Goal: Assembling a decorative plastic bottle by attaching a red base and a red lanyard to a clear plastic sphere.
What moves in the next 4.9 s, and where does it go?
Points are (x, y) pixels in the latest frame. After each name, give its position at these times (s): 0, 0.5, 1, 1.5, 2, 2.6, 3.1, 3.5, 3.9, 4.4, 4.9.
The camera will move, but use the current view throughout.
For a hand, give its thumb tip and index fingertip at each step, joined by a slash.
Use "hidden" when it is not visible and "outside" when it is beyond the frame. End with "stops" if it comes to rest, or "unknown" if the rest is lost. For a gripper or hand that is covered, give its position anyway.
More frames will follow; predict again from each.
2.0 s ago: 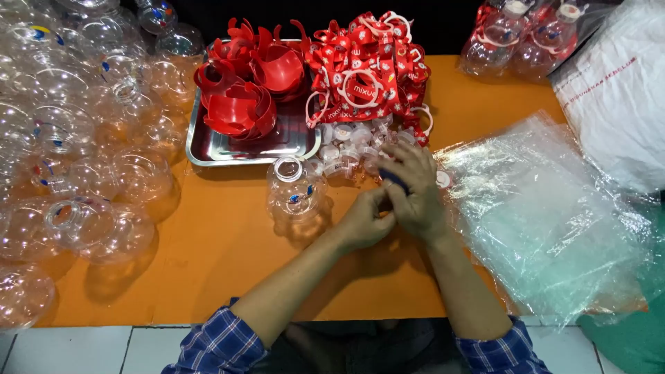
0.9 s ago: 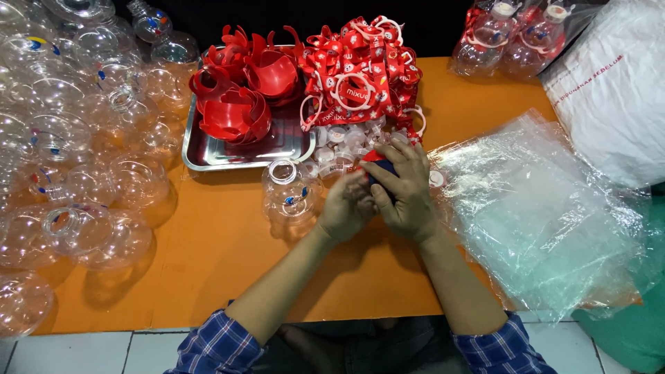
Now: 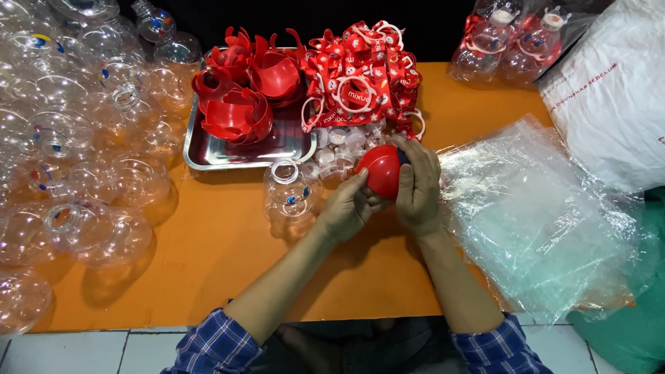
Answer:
red plastic shell base: (381, 172) (387, 182) (399, 195) (387, 197) (376, 197) (368, 189) (366, 187) (363, 187) (360, 189) (367, 187) (373, 191)
dark blue cloth: (403, 158) (402, 159) (408, 168) (404, 177) (400, 185) (387, 188) (404, 177) (401, 174) (384, 186) (398, 185) (386, 178)
left hand: (363, 173)/(378, 175) (381, 182)/(396, 186) (388, 193)/(399, 206) (370, 173)/(381, 178) (354, 162)/(369, 180) (342, 162)/(356, 179) (337, 157)/(353, 176) (335, 160)/(351, 177) (334, 165)/(348, 178) (336, 158)/(354, 175) (363, 169)/(376, 183)
right hand: (406, 167)/(396, 141) (409, 162)/(391, 145) (414, 162)/(393, 167) (408, 159)/(404, 197) (404, 162)/(399, 195) (385, 195)/(384, 190) (403, 182)/(399, 182) (400, 178)/(397, 177) (378, 190)/(383, 184) (403, 187)/(392, 176) (377, 177)/(386, 172)

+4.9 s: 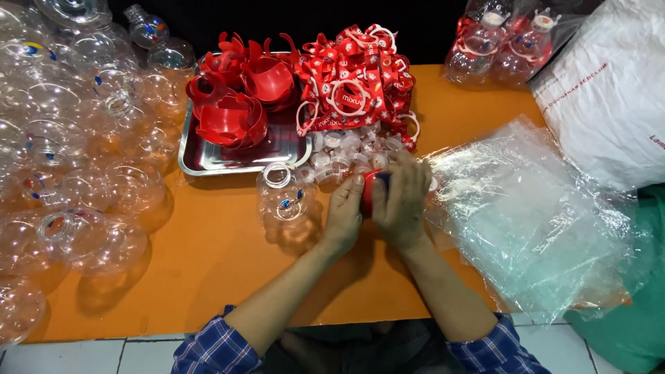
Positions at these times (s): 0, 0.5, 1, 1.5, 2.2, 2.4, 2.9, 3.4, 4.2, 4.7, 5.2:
red plastic shell base: (370, 193) (376, 193) (375, 193) (373, 191) (367, 191) (364, 191) hidden hidden (362, 175) (365, 181) (348, 181)
dark blue cloth: (382, 180) (390, 165) (386, 166) (386, 164) (361, 182) (375, 173) (358, 177) (364, 175) (375, 174) (390, 168) hidden
left hand: (360, 171)/(372, 185) (363, 177)/(372, 188) (361, 178)/(370, 186) (356, 176)/(368, 182) (350, 172)/(361, 178) (356, 171)/(366, 176) (351, 170)/(364, 174) (345, 178)/(362, 187) (344, 162)/(352, 172) (342, 167)/(353, 169) (334, 170)/(340, 170)
right hand: (374, 180)/(382, 174) (389, 170)/(386, 157) (388, 170)/(380, 155) (393, 165)/(378, 156) (354, 187)/(355, 164) (371, 174)/(370, 156) (359, 180)/(356, 162) (365, 180)/(362, 161) (374, 186)/(372, 156) (397, 181)/(386, 155) (363, 190)/(353, 164)

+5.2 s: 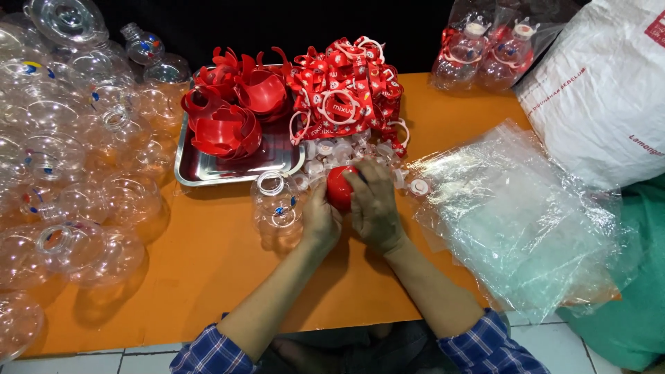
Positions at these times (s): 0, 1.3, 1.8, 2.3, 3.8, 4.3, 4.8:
red plastic shell base: (341, 187) (352, 197) (359, 205) (361, 198) (349, 201) (346, 193) (343, 192)
dark blue cloth: hidden hidden (383, 199) (389, 197) (359, 189) (348, 212) (343, 215)
left hand: (326, 176)/(333, 176) (332, 179)/(345, 195) (340, 169)/(354, 181) (364, 184)/(354, 170) (335, 170)/(363, 171) (332, 180)/(354, 177) (329, 177)/(350, 176)
right hand: (354, 195)/(344, 170) (364, 185)/(358, 175) (387, 167)/(368, 185) (387, 172)/(370, 170) (366, 197)/(359, 185) (349, 216)/(342, 208) (341, 219)/(334, 212)

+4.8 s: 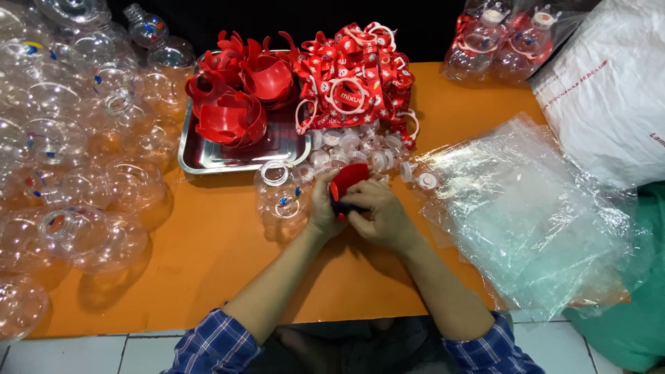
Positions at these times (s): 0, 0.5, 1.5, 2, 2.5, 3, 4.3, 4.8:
red plastic shell base: (349, 184) (345, 182) (354, 198) (358, 199) (358, 200) (352, 205) (357, 195) (348, 189)
dark blue cloth: (348, 208) (338, 206) (371, 176) (375, 176) (371, 177) (358, 192) (379, 181) (372, 188)
left hand: (335, 168)/(357, 168) (328, 163)/(347, 162) (345, 165)/(363, 166) (349, 168)/(369, 170) (341, 165)/(375, 167) (337, 164)/(374, 171) (337, 168)/(366, 171) (326, 166)/(356, 182)
right hand: (346, 211)/(339, 204) (346, 214)/(336, 205) (365, 176)/(372, 177) (371, 174)/(376, 174) (367, 174)/(365, 167) (350, 188)/(344, 181) (372, 174)/(369, 169) (370, 190)/(370, 190)

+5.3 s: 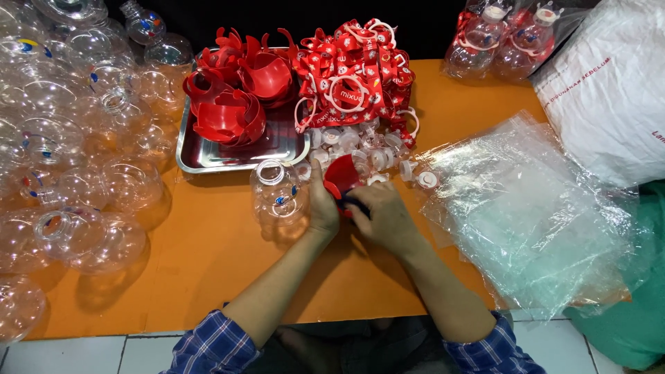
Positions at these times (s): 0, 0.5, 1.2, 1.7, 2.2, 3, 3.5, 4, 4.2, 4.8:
red plastic shell base: (342, 180) (347, 180) (352, 192) (355, 180) (353, 197) (354, 197) (355, 186) stops
dark blue cloth: (353, 204) (356, 221) (371, 193) (363, 211) (367, 176) (357, 192) (357, 202) (362, 189) (352, 194) (357, 201)
left hand: (315, 161)/(343, 174) (329, 155)/(356, 168) (335, 160)/(365, 174) (342, 162)/(364, 176) (337, 163)/(367, 166) (351, 165)/(373, 175) (347, 165)/(363, 175) (343, 161)/(361, 175) (344, 163)/(360, 179) (344, 165)/(364, 174)
right hand: (349, 207)/(346, 198) (345, 210)/(341, 209) (373, 180)/(374, 178) (366, 195)/(366, 191) (368, 179)/(365, 173) (361, 191)/(353, 184) (357, 209)/(351, 207) (370, 198)/(364, 192) (355, 202)/(346, 197) (353, 202)/(347, 195)

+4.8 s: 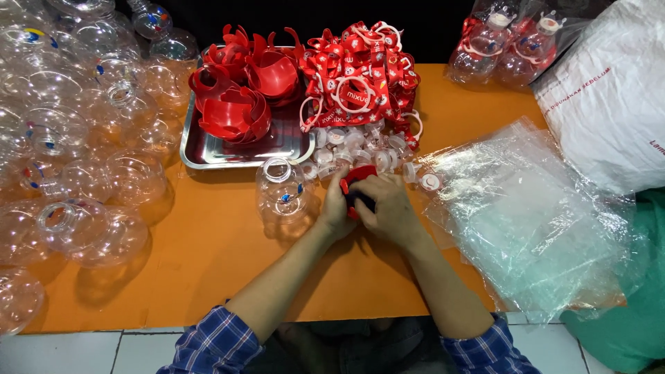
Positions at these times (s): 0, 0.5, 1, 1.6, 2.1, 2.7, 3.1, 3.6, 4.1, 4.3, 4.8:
red plastic shell base: (356, 187) (357, 190) (359, 196) (358, 199) (363, 201) (359, 204) (361, 205) (366, 195) (360, 194) stops
dark blue cloth: (359, 201) (361, 197) (374, 177) (371, 173) (378, 172) (372, 198) (371, 194) (384, 179) (380, 183) (379, 190) (390, 206)
right hand: (356, 202)/(350, 194) (369, 208)/(366, 204) (370, 175)/(376, 172) (368, 170)/(373, 177) (373, 169)/(381, 174) (357, 189)/(347, 181) (359, 187)/(350, 178) (385, 171)/(379, 161) (376, 171)/(372, 162) (370, 181)/(367, 179) (382, 196)/(379, 196)

